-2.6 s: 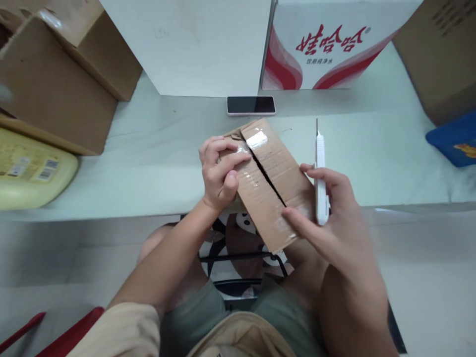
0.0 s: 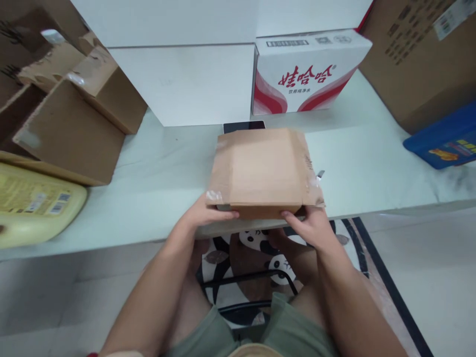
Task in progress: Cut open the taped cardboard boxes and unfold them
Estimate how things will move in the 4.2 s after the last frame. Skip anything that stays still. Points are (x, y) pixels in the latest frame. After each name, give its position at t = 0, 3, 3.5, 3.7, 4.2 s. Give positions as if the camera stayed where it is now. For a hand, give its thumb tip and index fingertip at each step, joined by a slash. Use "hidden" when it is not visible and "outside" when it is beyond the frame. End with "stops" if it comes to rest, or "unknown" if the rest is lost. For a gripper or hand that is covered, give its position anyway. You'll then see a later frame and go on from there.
small brown cardboard box: (264, 174) (238, 175) (347, 137) (465, 127) (361, 95)
right hand: (281, 210)/(288, 185) (296, 197)/(296, 200) (356, 193)/(357, 201) (441, 182)/(449, 196) (351, 137)/(358, 128)

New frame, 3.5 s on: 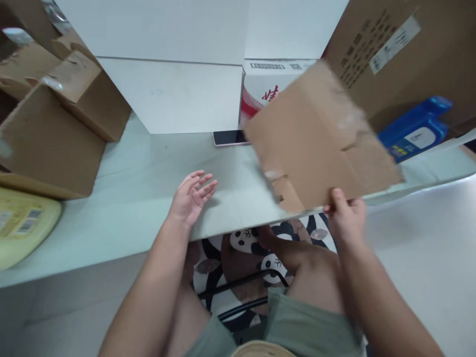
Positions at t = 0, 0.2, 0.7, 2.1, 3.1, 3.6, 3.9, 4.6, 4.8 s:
small brown cardboard box: (320, 144) (396, 137) (329, 111) stops
small brown cardboard box: (45, 144) (45, 144) (45, 144) (45, 144) (229, 200) (223, 191) (215, 194) (219, 208) (204, 204)
left hand: (201, 176)/(200, 174) (203, 178)/(201, 180) (194, 171)/(195, 174) (111, 176)/(109, 173) (102, 167)/(124, 155) (160, 170)/(180, 165) (184, 178)/(195, 187) (195, 181)/(196, 174) (180, 180)/(181, 176)
right hand: (332, 187)/(332, 195) (385, 175)/(391, 186) (323, 144)/(327, 137) unknown

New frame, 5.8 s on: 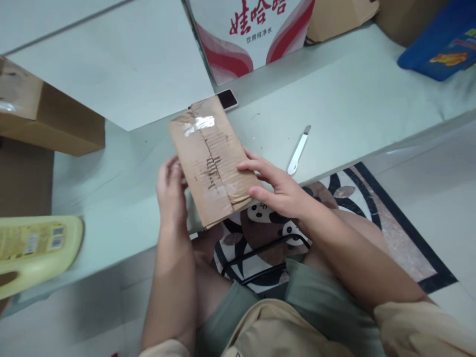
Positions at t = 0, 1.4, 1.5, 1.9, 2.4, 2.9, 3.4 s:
small brown cardboard box: (213, 162) (213, 171) (213, 172) (213, 172) (219, 173) (229, 173) (234, 195)
white utility knife: (298, 151) (315, 191) (319, 201) (302, 223) (334, 213) (296, 165) (278, 190)

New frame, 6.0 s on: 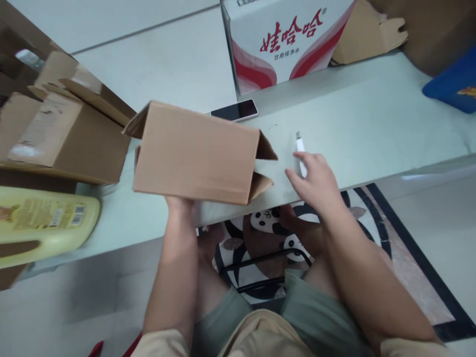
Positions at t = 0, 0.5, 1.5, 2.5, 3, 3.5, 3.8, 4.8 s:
small brown cardboard box: (201, 154) (233, 132) (229, 146) (236, 148) (244, 156) (226, 179) (215, 156) (362, 35)
left hand: (172, 165)/(185, 163) (206, 168)/(213, 167) (176, 176)/(193, 165) (212, 188)/(182, 156) (186, 168)/(183, 163) (152, 161)/(171, 163) (138, 166)/(147, 151) (140, 172)/(149, 171)
right hand: (286, 169)/(292, 153) (270, 176)/(284, 144) (276, 173)/(270, 175) (252, 194)/(256, 181) (283, 178)/(282, 158) (284, 169)/(288, 155) (279, 167)/(282, 163) (362, 98)/(360, 97)

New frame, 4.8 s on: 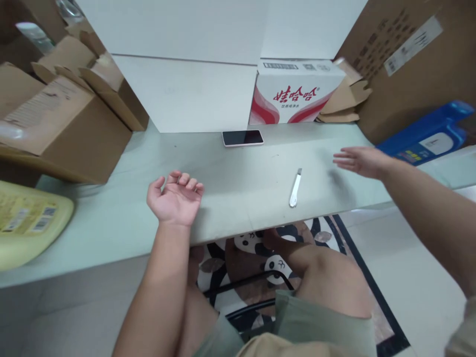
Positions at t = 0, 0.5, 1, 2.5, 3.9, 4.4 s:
small brown cardboard box: (59, 129) (59, 129) hidden (254, 212) (262, 176) (239, 187)
left hand: (161, 176)/(173, 176) (104, 191)/(116, 200) (100, 190)/(99, 200) (243, 175)/(244, 179) (255, 203)/(247, 218) (240, 187)/(231, 167)
right hand: (343, 149)/(342, 148) (210, 180)/(199, 168) unknown

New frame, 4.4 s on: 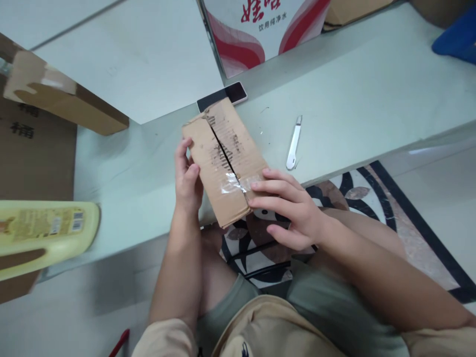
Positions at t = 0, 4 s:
small brown cardboard box: (225, 162) (236, 164)
white utility knife: (294, 144) (309, 140)
left hand: (193, 167)/(189, 144) (205, 167)/(198, 147)
right hand: (266, 229)/(247, 208) (305, 176)/(303, 158)

